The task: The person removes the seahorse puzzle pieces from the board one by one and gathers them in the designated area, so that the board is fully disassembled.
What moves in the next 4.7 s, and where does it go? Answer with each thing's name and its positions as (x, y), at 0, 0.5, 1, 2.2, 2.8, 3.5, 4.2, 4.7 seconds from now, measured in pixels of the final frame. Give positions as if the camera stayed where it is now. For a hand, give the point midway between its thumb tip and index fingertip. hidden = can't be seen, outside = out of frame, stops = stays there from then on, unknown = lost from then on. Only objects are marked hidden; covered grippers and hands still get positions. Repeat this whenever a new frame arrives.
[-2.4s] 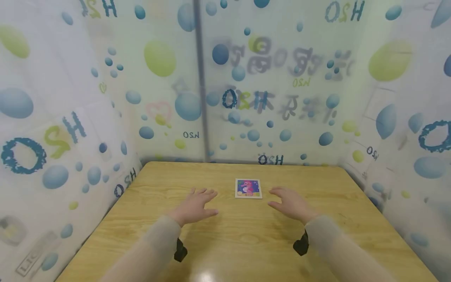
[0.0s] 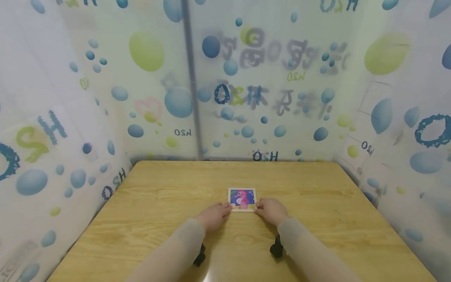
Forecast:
seahorse puzzle board: (242, 200) (242, 208) (241, 214) (240, 219) stops
blue puzzle piece: (235, 193) (233, 201) (232, 206) (231, 210) stops
pink seahorse head puzzle piece: (242, 194) (242, 202) (240, 207) (240, 210) (240, 210) (240, 210) hidden hidden
left hand: (227, 212) (226, 223) (226, 232) (238, 239) (239, 240) (240, 243) unknown
right hand: (251, 209) (251, 218) (252, 225) (252, 227) (251, 229) (254, 231) (227, 210) (226, 211)

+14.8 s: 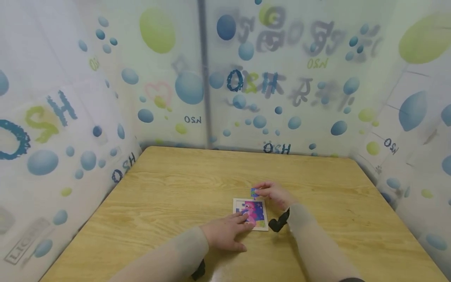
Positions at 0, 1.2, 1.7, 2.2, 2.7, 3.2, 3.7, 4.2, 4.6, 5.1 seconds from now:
blue puzzle piece: (254, 193) (285, 193) stops
right hand: (250, 190) (281, 191) (282, 193) (281, 192) (281, 190) (272, 189) (261, 193) (250, 198) (243, 202) (239, 205)

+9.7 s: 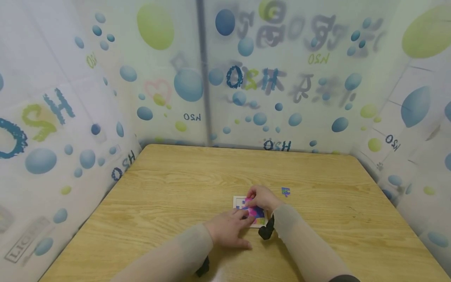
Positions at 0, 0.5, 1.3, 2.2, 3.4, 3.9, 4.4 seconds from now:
pink seahorse head puzzle piece: (249, 200) (249, 200) (249, 200) (249, 200) (249, 199) (254, 197) (270, 195)
right hand: (243, 202) (244, 202) (243, 202) (244, 201) (245, 198) (250, 195) (265, 193)

